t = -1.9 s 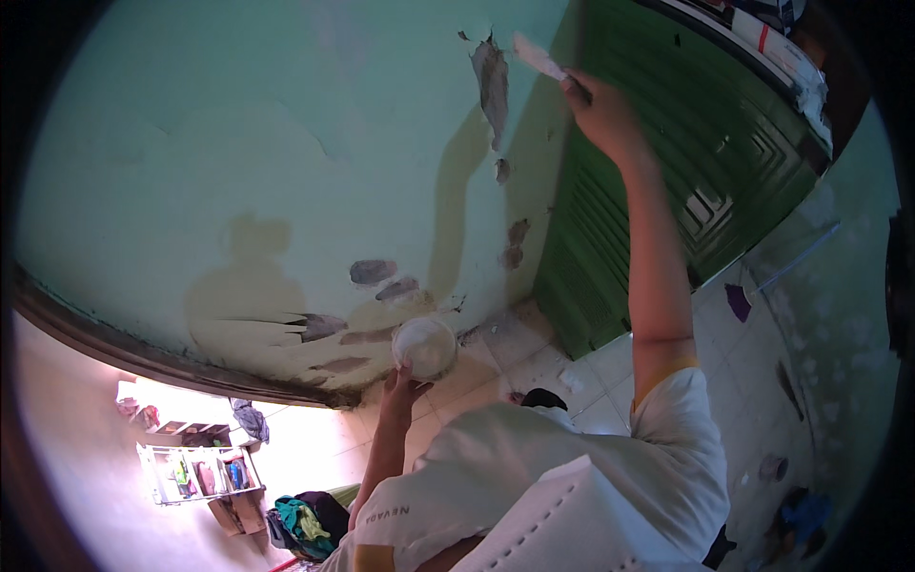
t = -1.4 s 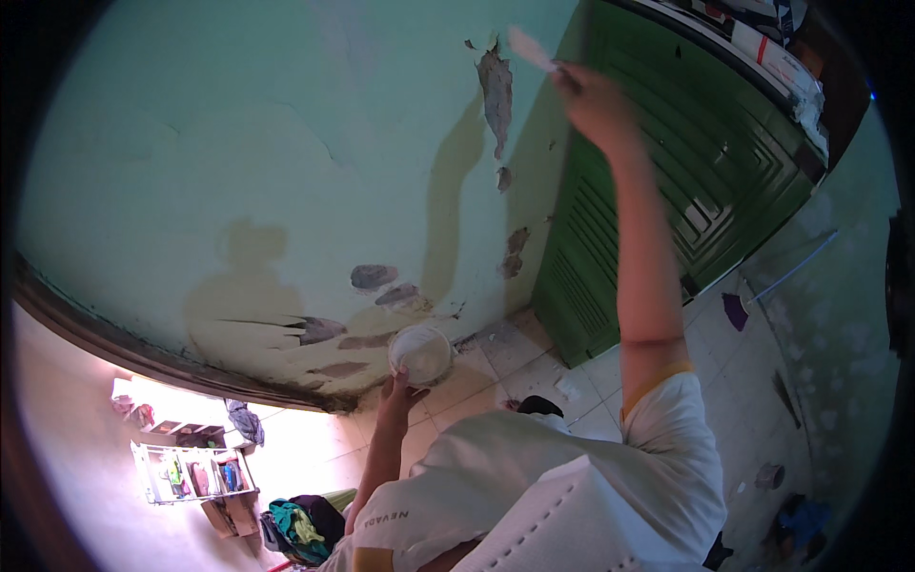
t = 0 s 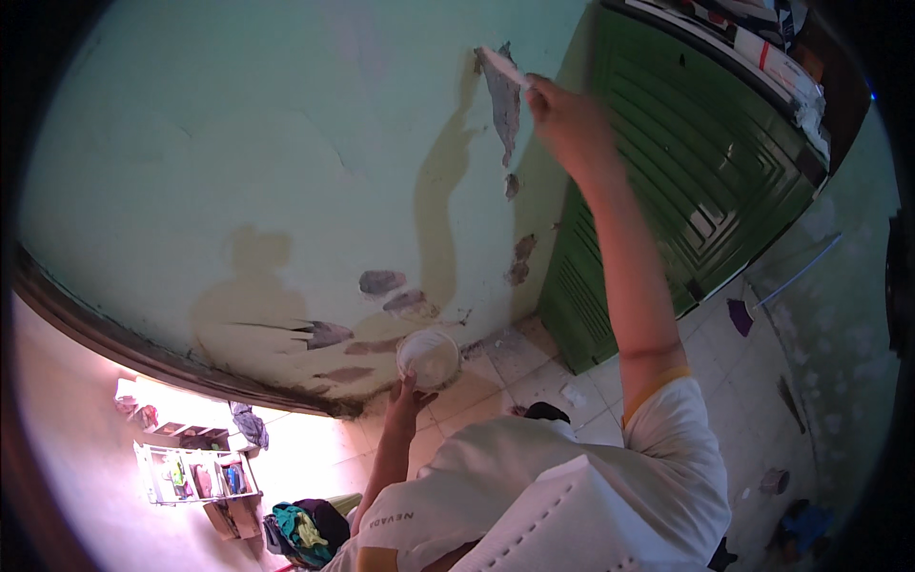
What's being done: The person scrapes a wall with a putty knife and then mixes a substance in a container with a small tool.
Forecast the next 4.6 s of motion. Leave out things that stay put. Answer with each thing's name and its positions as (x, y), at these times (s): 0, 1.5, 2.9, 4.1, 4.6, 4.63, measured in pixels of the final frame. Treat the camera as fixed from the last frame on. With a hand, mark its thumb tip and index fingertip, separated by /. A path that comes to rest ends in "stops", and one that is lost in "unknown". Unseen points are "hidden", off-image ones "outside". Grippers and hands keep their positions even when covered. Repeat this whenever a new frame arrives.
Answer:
putty knife: (512, 71) (533, 98) (538, 145) (520, 204) stops
right hand: (536, 93)/(539, 78) (546, 142)/(547, 119) (554, 165)/(552, 163) (531, 225)/(531, 222) (520, 223)/(520, 218) (522, 225)/(521, 219)

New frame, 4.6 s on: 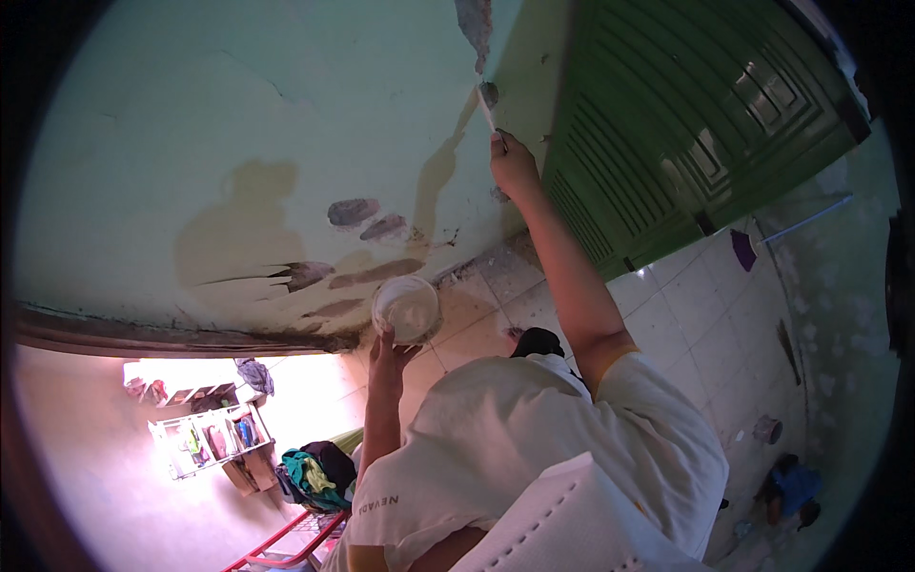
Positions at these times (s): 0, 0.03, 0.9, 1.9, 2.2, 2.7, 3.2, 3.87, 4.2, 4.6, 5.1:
putty knife: (490, 120) (489, 123) (518, 108) (538, 181) (511, 210) (515, 158) (510, 124) (515, 123) (514, 116) (516, 113) (509, 83)
right hand: (497, 138)/(497, 132) (499, 140)/(499, 133) (532, 126)/(533, 120) (542, 205)/(548, 201) (520, 228)/(521, 225) (523, 182)/(526, 171) (517, 150)/(522, 137) (519, 148)/(524, 135) (523, 140)/(528, 127) (527, 135)/(530, 123) (521, 109)/(526, 94)

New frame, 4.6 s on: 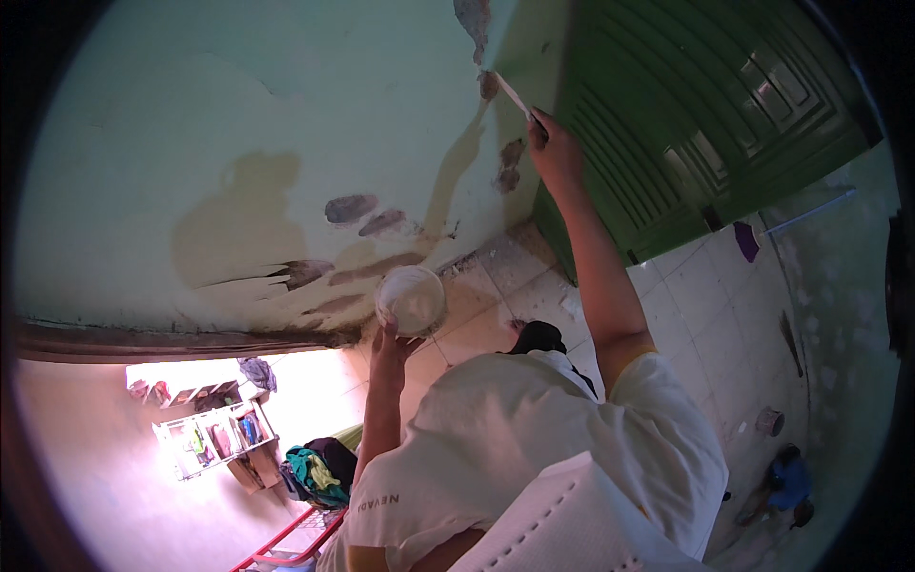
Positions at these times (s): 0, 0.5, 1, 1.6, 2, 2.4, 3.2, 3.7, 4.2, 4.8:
putty knife: (520, 103) (514, 71) (516, 44) outside (458, 10) outside (508, 53) (511, 47) (518, 110) (529, 132)
round plastic tub of putty: (410, 300) (406, 306) (407, 304) (401, 304) (394, 308) (398, 305) (401, 303) (403, 304) (396, 317) (388, 338)
left hand: (389, 317)/(398, 307) (386, 323)/(396, 313) (387, 321)/(398, 311) (381, 323)/(394, 312) (375, 325)/(388, 315) (378, 323)/(390, 312) (381, 322)/(395, 312) (382, 324)/(395, 313) (378, 336)/(393, 326) (374, 360)/(389, 353)
right hand: (532, 126)/(535, 113) (527, 99)/(531, 83) (531, 67)/(532, 55) (507, 34)/(511, 8) (479, 42)/(479, 21) (524, 17)/(511, 10) (534, 78)/(526, 81) (530, 80)/(523, 87) (536, 132)/(529, 140) (535, 154)/(533, 157)

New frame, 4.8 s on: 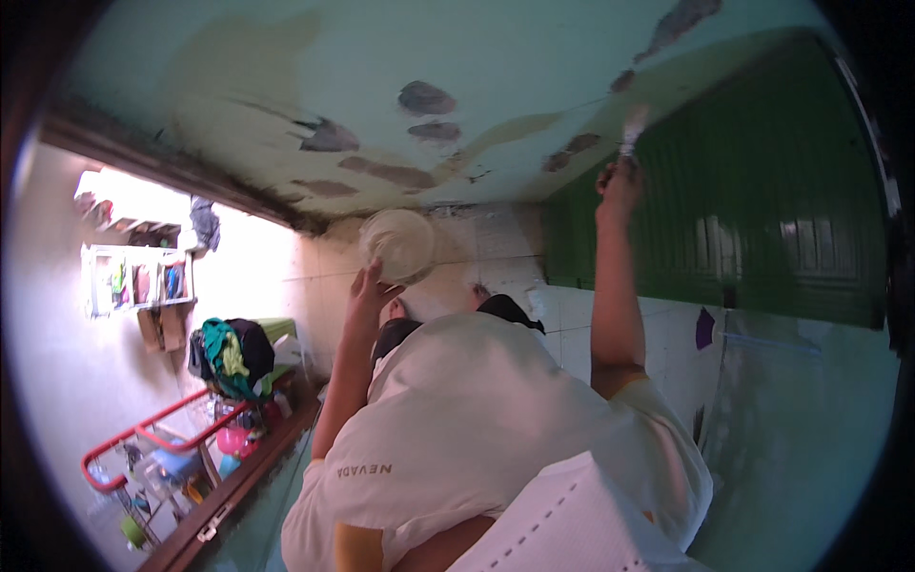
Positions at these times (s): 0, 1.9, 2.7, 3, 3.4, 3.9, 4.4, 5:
putty knife: (631, 137) (738, 73) (709, 66) (700, 63) (689, 104) (589, 193) (598, 188) (583, 165)
round plastic tub of putty: (396, 246) (407, 229) (411, 224) (413, 222) (405, 229) (397, 233) (382, 241) (382, 239)
left hand: (373, 262)/(386, 261) (383, 242)/(394, 237) (385, 236)/(396, 232) (388, 235)/(399, 231) (379, 241)/(391, 238) (371, 245)/(382, 243) (359, 255)/(369, 249) (359, 252)/(364, 246)
right hand: (625, 158)/(619, 159) (718, 97)/(727, 92) (696, 87)/(698, 84) (693, 88)/(697, 89) (679, 120)/(678, 120) (585, 211)/(583, 217) (591, 198)/(585, 203) (579, 171)/(573, 174)

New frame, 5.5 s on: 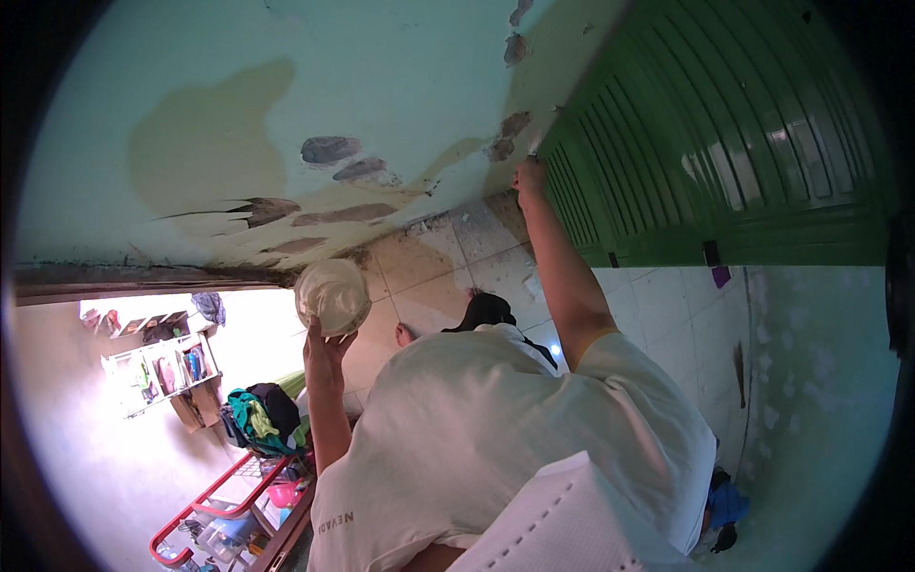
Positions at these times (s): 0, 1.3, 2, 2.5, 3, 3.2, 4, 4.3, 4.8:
putty knife: (533, 149) (546, 129) (460, 225) (426, 259) (252, 236) (223, 218) (214, 221) (213, 228) (244, 249)
round plastic tub of putty: (332, 296) (341, 295) (322, 313) (285, 337) (263, 368) (253, 386) (218, 359) stops
left hand: (312, 317)/(324, 308) (322, 318)/(333, 309) (309, 337)/(324, 327) (275, 357)/(294, 349) (254, 388)/(270, 376) (246, 406)/(262, 393) (208, 374)/(225, 365) stops
right hand: (529, 155)/(522, 161) (534, 140)/(531, 142) (470, 233)/(474, 231) (437, 264)/(437, 251) (269, 243)/(272, 230) (235, 221)/(239, 206) (217, 228)/(226, 210) (219, 238)/(226, 221) (255, 266)/(255, 247)

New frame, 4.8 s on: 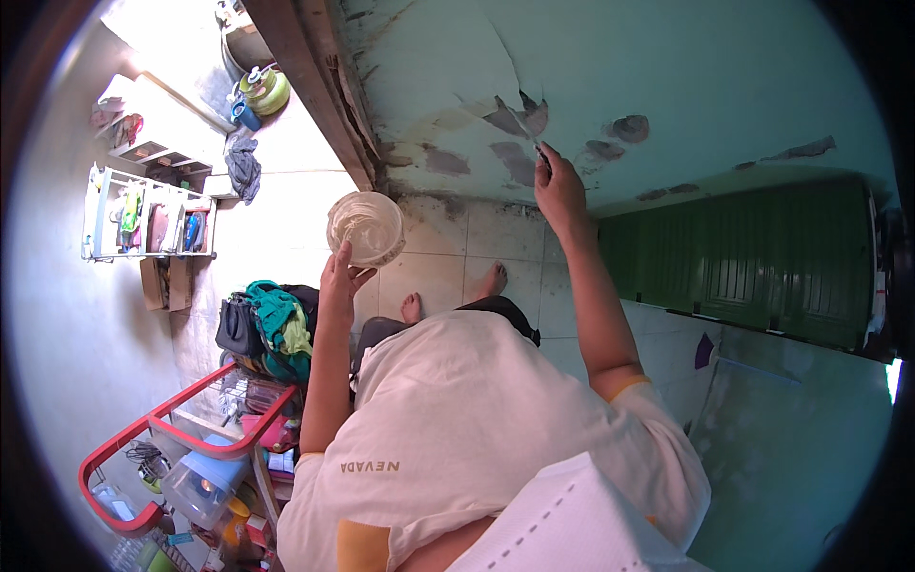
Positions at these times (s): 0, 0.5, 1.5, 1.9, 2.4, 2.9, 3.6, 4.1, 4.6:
putty knife: (532, 139) (533, 130) (533, 139) (543, 126) (527, 167) (526, 109) (498, 111) (491, 121) (479, 121)
right hand: (541, 163)/(545, 146) (539, 156)/(544, 139) (537, 163)/(543, 146) (541, 151)/(547, 136) (539, 179)/(544, 179) (533, 139)/(538, 127) (498, 138)/(506, 124) (487, 148)/(497, 136) (474, 150)/(488, 135)

